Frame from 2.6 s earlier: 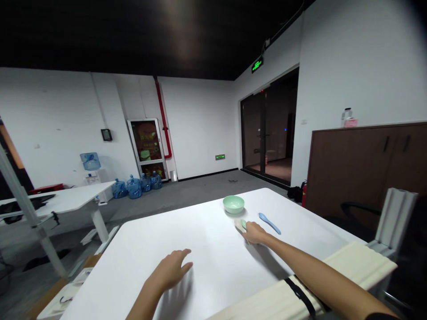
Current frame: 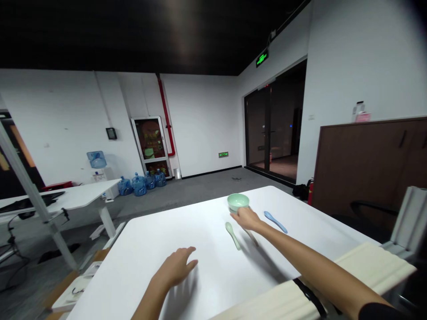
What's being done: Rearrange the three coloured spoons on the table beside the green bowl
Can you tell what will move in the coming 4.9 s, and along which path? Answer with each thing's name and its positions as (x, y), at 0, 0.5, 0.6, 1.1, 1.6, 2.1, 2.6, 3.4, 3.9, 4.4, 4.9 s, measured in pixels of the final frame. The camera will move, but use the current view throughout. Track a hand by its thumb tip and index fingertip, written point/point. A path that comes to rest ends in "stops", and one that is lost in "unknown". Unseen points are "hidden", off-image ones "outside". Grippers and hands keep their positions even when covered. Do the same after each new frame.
beige spoon: (250, 236) (250, 236) (250, 236) (250, 236) (250, 236) (250, 236) (250, 236) (247, 212) (241, 201) (240, 205) (243, 208)
right hand: (232, 214)/(240, 220) (253, 214)/(255, 203) (254, 216)/(255, 204) (253, 216)/(254, 204) (260, 204)/(260, 198) (264, 201)/(262, 200) (248, 226)/(256, 227) (250, 218)/(254, 220) (241, 202)/(246, 202) (240, 203)/(245, 203) (252, 217)/(255, 205)

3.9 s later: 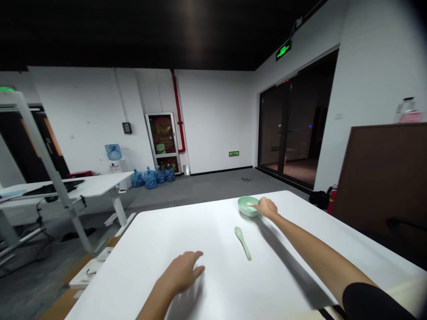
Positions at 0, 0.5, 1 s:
beige spoon: (254, 205) (253, 209) (258, 214)
right hand: (254, 206)/(260, 207) (253, 206)/(258, 208) (269, 225)/(271, 212)

